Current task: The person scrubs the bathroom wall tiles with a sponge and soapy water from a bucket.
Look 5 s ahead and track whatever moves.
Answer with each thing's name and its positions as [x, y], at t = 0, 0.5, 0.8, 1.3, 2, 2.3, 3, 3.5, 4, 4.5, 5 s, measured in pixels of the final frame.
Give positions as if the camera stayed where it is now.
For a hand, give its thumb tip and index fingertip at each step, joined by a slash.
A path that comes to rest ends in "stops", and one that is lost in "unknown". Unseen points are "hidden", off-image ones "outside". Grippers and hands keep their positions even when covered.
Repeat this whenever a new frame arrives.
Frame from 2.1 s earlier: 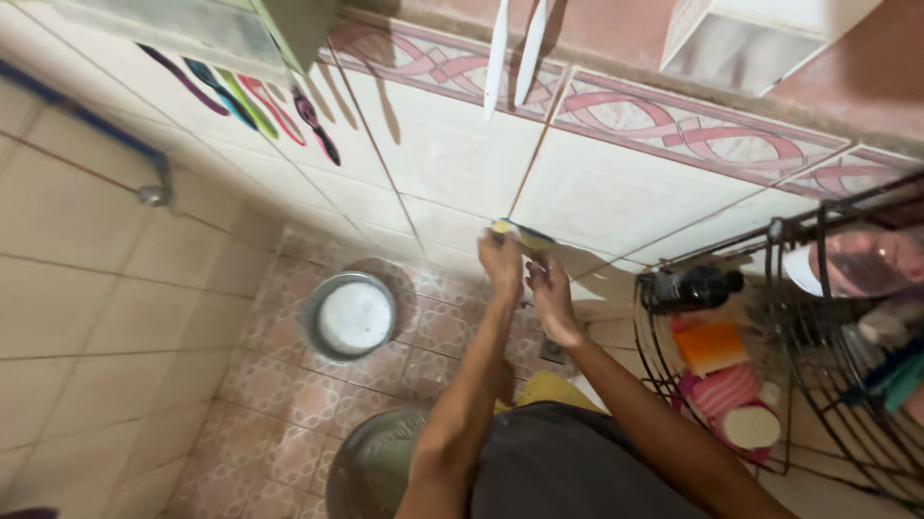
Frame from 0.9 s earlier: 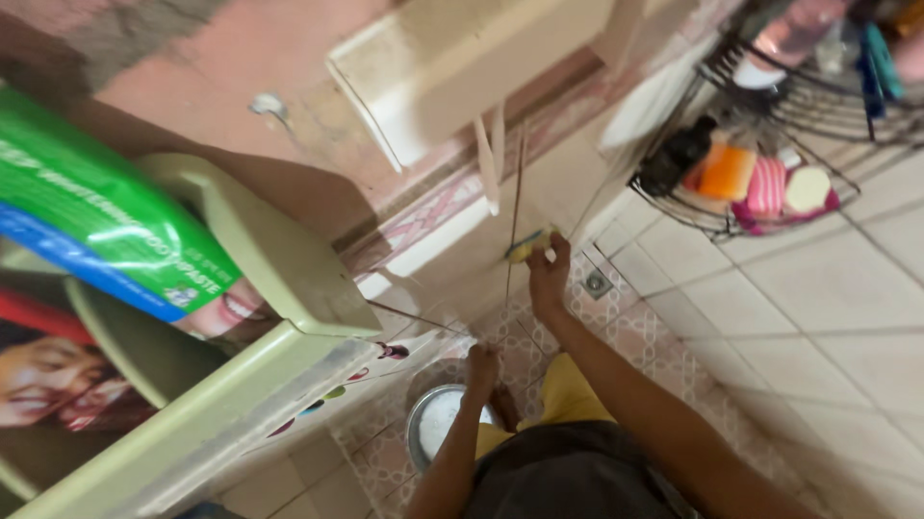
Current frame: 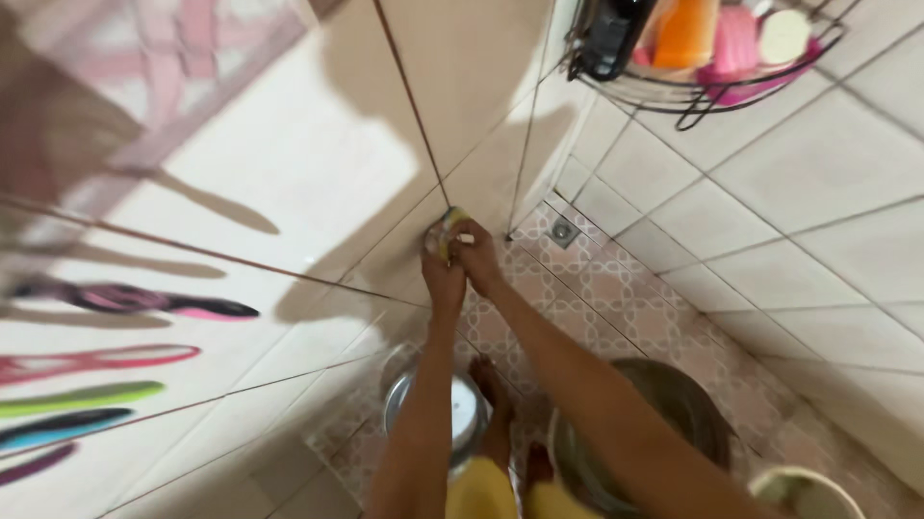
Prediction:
yellow and blue sponge: [449, 231] [462, 291] [449, 332] [423, 327] [435, 332] [440, 334] [349, 385] [248, 405] [275, 374] [252, 404] [257, 380]
left hand: [455, 248]/[444, 220] [453, 296]/[451, 293] [440, 329]/[436, 330] [437, 328]/[433, 329] [445, 335]/[438, 331] [443, 346]/[437, 341] [382, 391]/[374, 385] [368, 454]/[362, 450] [378, 462]/[375, 458] [374, 444]/[371, 440] [361, 436]/[348, 431]
right hand: [450, 246]/[449, 232] [485, 298]/[483, 282] [488, 311]/[488, 302] [456, 301]/[460, 283] [459, 288]/[449, 272] [454, 303]/[447, 288] [356, 369]/[347, 379] [258, 408]/[244, 386] [280, 371]/[269, 360] [262, 403]/[244, 384] [263, 384]/[252, 361]

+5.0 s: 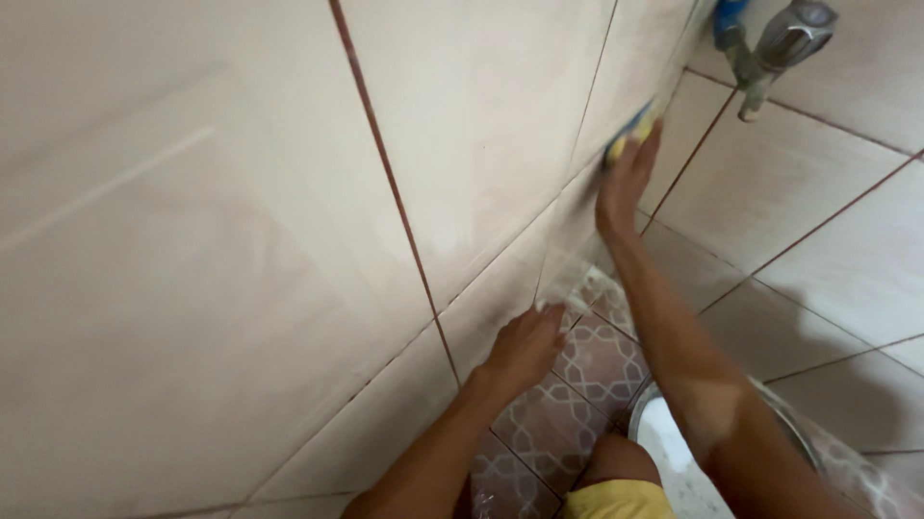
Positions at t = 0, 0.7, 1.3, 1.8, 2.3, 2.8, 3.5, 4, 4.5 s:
yellow and blue sponge: [630, 134] [629, 88] [605, 160] [641, 94] outside outside [540, 232] [588, 62] outside
left hand: [561, 335]/[562, 309] [548, 347]/[551, 346] [548, 357]/[550, 353] [540, 357]/[540, 347] [537, 355]/[539, 344] [539, 359]/[538, 356] [538, 366]/[537, 359] [537, 368]/[536, 361] [542, 357]/[537, 353]
right hand: [634, 137]/[658, 119] [652, 83]/[663, 58] [621, 152]/[630, 139] [675, 73]/[678, 61] outside outside [549, 227]/[572, 192] [607, 46]/outside outside

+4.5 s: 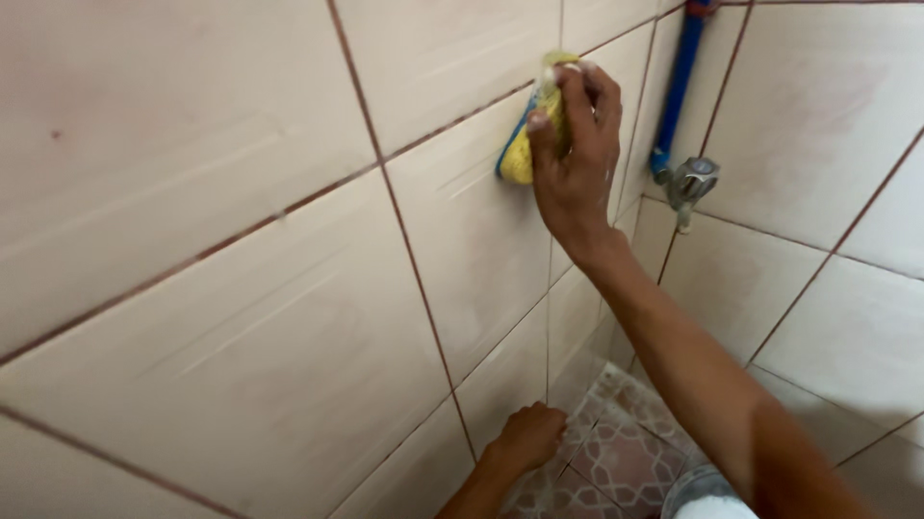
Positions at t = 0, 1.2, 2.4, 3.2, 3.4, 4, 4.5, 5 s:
yellow and blue sponge: [533, 127] [453, 182] [419, 206] [495, 130] [450, 176] [448, 182] [518, 125] [535, 114]
left hand: [560, 434]/[556, 431] [543, 424]/[540, 419] [555, 428]/[553, 425] [602, 390]/[608, 393] [610, 392]/[618, 395] [670, 461]/[684, 463] [672, 494]/[691, 490] [640, 486]/[664, 483]
right hand: [535, 112]/[555, 66] [441, 182]/[458, 132] [391, 197]/[401, 161] [506, 118]/[518, 85] [453, 161]/[461, 132] [469, 163]/[502, 154] [549, 84]/[569, 94] [573, 56]/[581, 81]

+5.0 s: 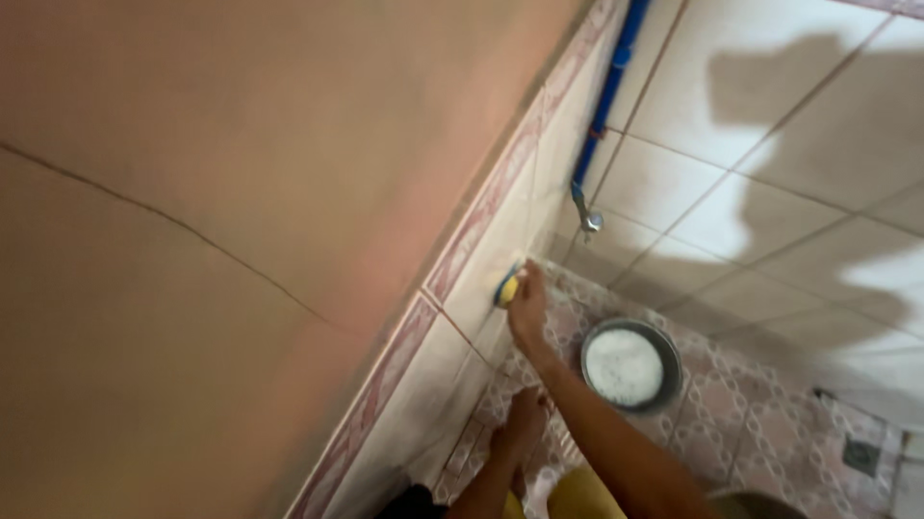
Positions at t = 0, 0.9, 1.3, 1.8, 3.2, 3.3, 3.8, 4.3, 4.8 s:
yellow and blue sponge: [508, 287] [441, 383] [393, 380] [543, 183] [548, 150] [539, 168] outside [630, 47] outside
left hand: [542, 402]/[549, 400] [535, 419]/[547, 416] [528, 431]/[538, 426] [512, 448]/[525, 444] [518, 407]/[527, 408] [515, 412]/[526, 406] [510, 425]/[516, 426] [497, 426]/[504, 426] [496, 430]/[503, 430]
right hand: [523, 274]/[526, 261] [458, 372]/[461, 347] [412, 382]/[423, 330] [549, 172]/[571, 138] [557, 152]/[578, 108] [552, 166]/[569, 126] outside [636, 49]/outside [672, 13]/outside

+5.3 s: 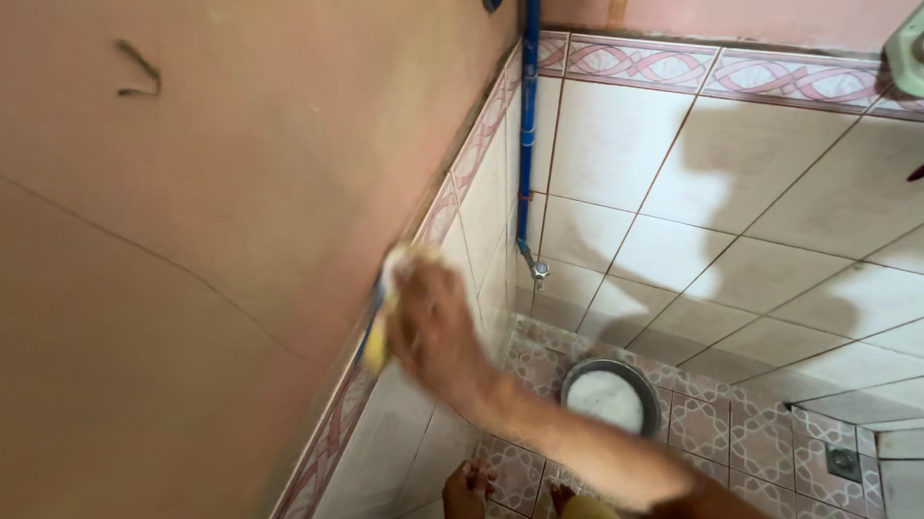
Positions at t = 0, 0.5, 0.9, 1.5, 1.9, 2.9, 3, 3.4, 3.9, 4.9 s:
yellow and blue sponge: [387, 310] [490, 109] [500, 106] [410, 330] [437, 260] [486, 127] [489, 128] [494, 145] [514, 137] [502, 210]
left hand: [480, 466]/[487, 465] [480, 466]/[485, 466] [480, 464]/[483, 463] [488, 466]/[496, 462] [480, 468]/[485, 463] [493, 428]/[499, 429] [478, 421]/[492, 424] [494, 414]/[500, 415] [489, 407]/[493, 410] [506, 308]/[511, 306]
right hand: [390, 315]/[389, 275] [496, 123]/[503, 80] [507, 110]/[513, 74] [413, 341]/[419, 300] [445, 257]/[456, 221] [496, 132]/[500, 96] [500, 127]/[501, 94] [505, 130]/[510, 111] [515, 137]/[525, 102] [504, 211]/[509, 183]

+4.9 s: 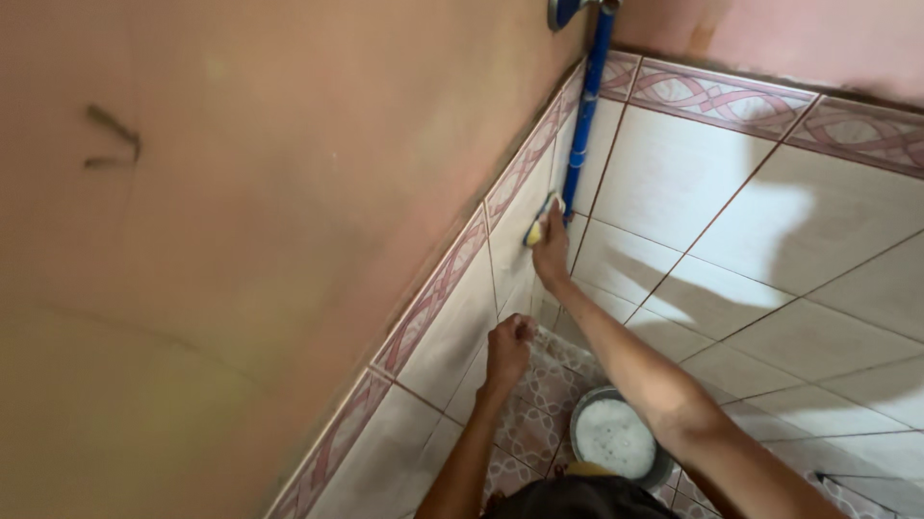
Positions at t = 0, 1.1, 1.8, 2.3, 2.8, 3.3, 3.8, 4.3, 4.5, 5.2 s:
yellow and blue sponge: [541, 223] [510, 206] [515, 274] [526, 206] [507, 218] [479, 270] [533, 165] [549, 237] [553, 247] [502, 321]
left hand: [525, 329]/[530, 328] [522, 357]/[521, 358] [525, 358]/[523, 358] [524, 368]/[526, 371] [544, 371]/[546, 373] [547, 376]/[547, 378] [523, 379]/[524, 379] [523, 388]/[522, 392] [518, 398]/[521, 401] [526, 396]/[529, 398]
right hand: [544, 225]/[555, 196] [515, 209]/[532, 176] [521, 269]/[529, 252] [527, 206]/[547, 175] [513, 213]/[529, 179] [490, 267]/[506, 226] [543, 157]/[551, 133] [558, 235]/[563, 214] [555, 255]/[563, 229] [513, 310]/[516, 296]

